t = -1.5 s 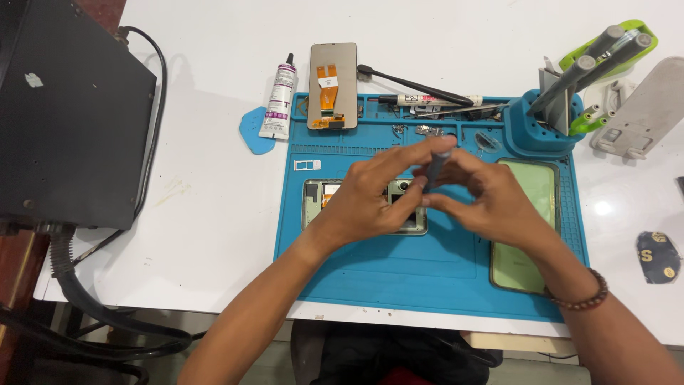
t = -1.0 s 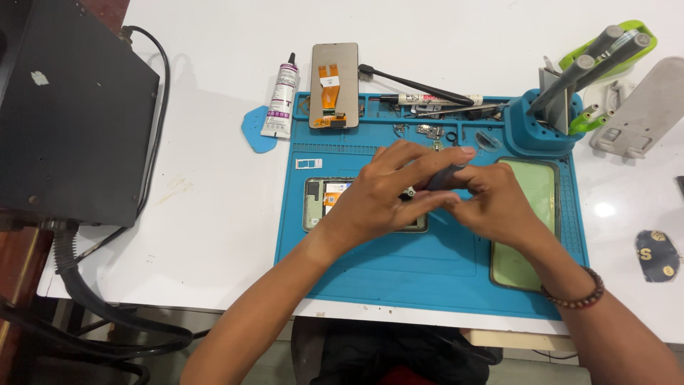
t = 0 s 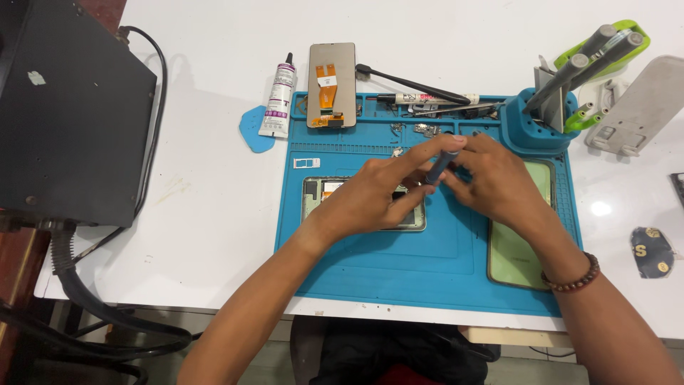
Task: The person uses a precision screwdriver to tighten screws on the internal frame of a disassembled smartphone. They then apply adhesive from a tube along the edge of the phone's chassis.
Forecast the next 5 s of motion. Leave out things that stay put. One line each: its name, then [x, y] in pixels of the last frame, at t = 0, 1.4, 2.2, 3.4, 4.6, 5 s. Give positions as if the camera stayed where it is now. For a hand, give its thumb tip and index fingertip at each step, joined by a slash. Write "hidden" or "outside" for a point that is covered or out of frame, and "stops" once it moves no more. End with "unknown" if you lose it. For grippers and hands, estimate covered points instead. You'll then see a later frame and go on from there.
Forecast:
blue-grey precision screwdriver: [438, 169] [436, 170] [410, 145] [434, 180] [437, 191] [438, 185]
left hand: [435, 195]/[458, 133] [430, 194]/[453, 136] [427, 174]/[395, 106] [429, 208]/[448, 148] [435, 222]/[447, 179] [439, 222]/[452, 166]
right hand: [446, 177]/[448, 166] [440, 194]/[436, 173] [437, 193]/[443, 172] [442, 215]/[431, 181] [436, 216]/[425, 200] [438, 211]/[433, 192]

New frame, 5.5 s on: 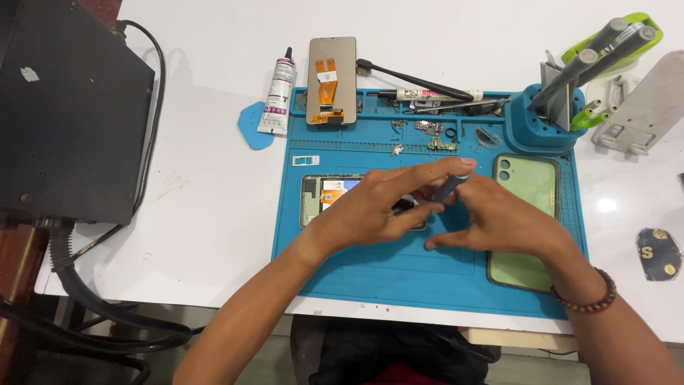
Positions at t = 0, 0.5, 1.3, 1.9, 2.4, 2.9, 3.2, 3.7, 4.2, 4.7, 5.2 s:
blue-grey precision screwdriver: [446, 188] [439, 182] [443, 182] [359, 117] [363, 125] [360, 125] [358, 125] [386, 130] [402, 133] [404, 139] [421, 152]
opened green smartphone: [361, 202] [364, 204] [364, 203] [385, 207] [387, 213] stops
left hand: [442, 215]/[468, 161] [440, 213]/[458, 153] [438, 210]/[458, 148] [374, 141]/[341, 70] [377, 148]/[346, 79] [375, 146]/[339, 77] [373, 146]/[337, 77] [402, 154]/[367, 78] [418, 153]/[373, 85] [422, 163]/[381, 99] [434, 183]/[408, 110]
right hand: [429, 250]/[433, 206] [425, 241]/[428, 174] [428, 240]/[433, 172] [448, 243]/[433, 159] [470, 162]/[461, 148] [453, 178]/[442, 164] [449, 176]/[442, 165] [456, 163]/[464, 158] [449, 185]/[445, 155] [446, 190]/[444, 157] [452, 199]/[451, 175]

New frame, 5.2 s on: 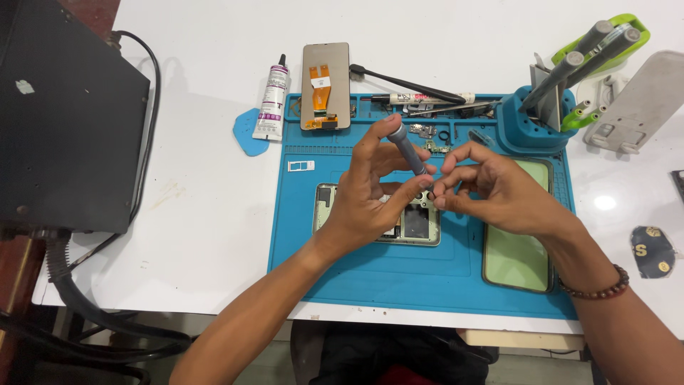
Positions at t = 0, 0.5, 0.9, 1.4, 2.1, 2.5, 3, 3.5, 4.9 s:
blue-grey precision screwdriver: [411, 156] [443, 195] [446, 208] [448, 216] [440, 190] [440, 194] [440, 190] [446, 195] [434, 188]
opened green smartphone: [379, 215] [379, 215] [379, 215] [379, 215] [371, 203] stops
left hand: [426, 186]/[398, 116] [444, 229]/[455, 162] [444, 241]/[463, 181] [434, 239]/[466, 188] [433, 212]/[460, 156] [438, 220]/[458, 175] [431, 212]/[450, 173] [447, 223]/[464, 175] [434, 218]/[454, 162]
right hand: [445, 202]/[444, 178] [461, 232]/[439, 205] [457, 238]/[445, 225] [440, 266]/[423, 187] [432, 235]/[423, 170] [440, 230]/[420, 171] [439, 217]/[422, 184] [436, 219]/[426, 184] [444, 235]/[438, 136]

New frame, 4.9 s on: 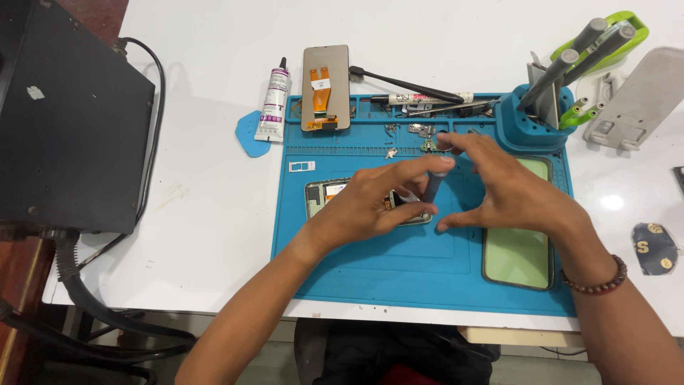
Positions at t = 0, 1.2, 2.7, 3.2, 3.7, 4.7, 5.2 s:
blue-grey precision screwdriver: [432, 186] [312, 97] [326, 158] [325, 156] [317, 120] [332, 114] [362, 113]
opened green smartphone: [369, 202] [399, 200] [401, 202] stops
left hand: [433, 215]/[451, 159] [333, 114]/[265, 57] [353, 203]/[330, 175] [350, 186]/[326, 175] [316, 123]/[335, 112] [336, 122]/[331, 102] [368, 122]/[345, 80]
right hand: [443, 233]/[437, 135] [440, 217]/[433, 165] [437, 241]/[440, 173] [434, 180]/[435, 162] [414, 143]/[402, 132] [411, 138]/[403, 133] [425, 146]/[422, 138]

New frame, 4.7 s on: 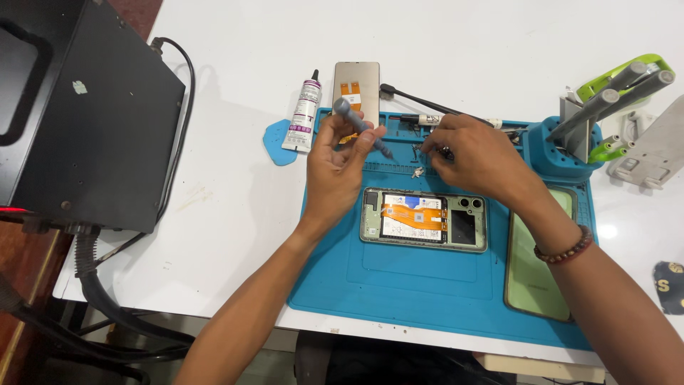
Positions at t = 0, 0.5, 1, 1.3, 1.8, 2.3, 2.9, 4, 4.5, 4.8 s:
blue-grey precision screwdriver: [363, 128] [392, 130] [392, 129] [392, 131] [387, 128] [384, 127] [370, 124] [356, 140] [365, 148] [369, 152]
left hand: [368, 136]/[363, 116] [398, 139]/[380, 96] [397, 138]/[381, 97] [398, 139]/[381, 98] [390, 135]/[367, 92] [385, 133]/[357, 91] [366, 128]/[336, 89] [361, 153]/[329, 91] [374, 162]/[342, 103] [377, 169]/[350, 116]
right hand: [436, 157]/[428, 152] [450, 166]/[448, 159] [449, 172]/[448, 165] [449, 173]/[448, 166] [438, 171]/[441, 158] [435, 159]/[436, 152] [416, 156]/[417, 138] [415, 198]/[406, 178] stops

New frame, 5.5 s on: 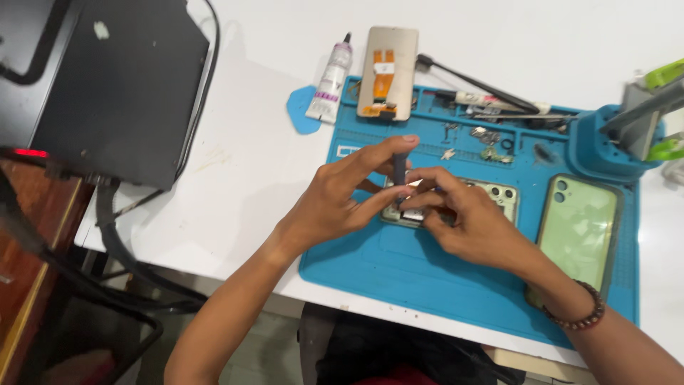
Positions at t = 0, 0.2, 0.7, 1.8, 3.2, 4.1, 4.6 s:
blue-grey precision screwdriver: [400, 171] [401, 175] [402, 186] [406, 189] [410, 195] [367, 150] [337, 193]
left hand: [409, 196]/[413, 138] [404, 199]/[412, 145] [391, 205]/[420, 160] [406, 215]/[422, 163] [413, 233]/[427, 173] [372, 179]/[348, 99] [345, 219]/[330, 173]
right hand: [430, 216]/[412, 181] [430, 216]/[410, 175] [428, 215]/[414, 180] [422, 209]/[419, 167] [446, 191]/[442, 155] [476, 266]/[478, 169] [478, 257]/[476, 164]

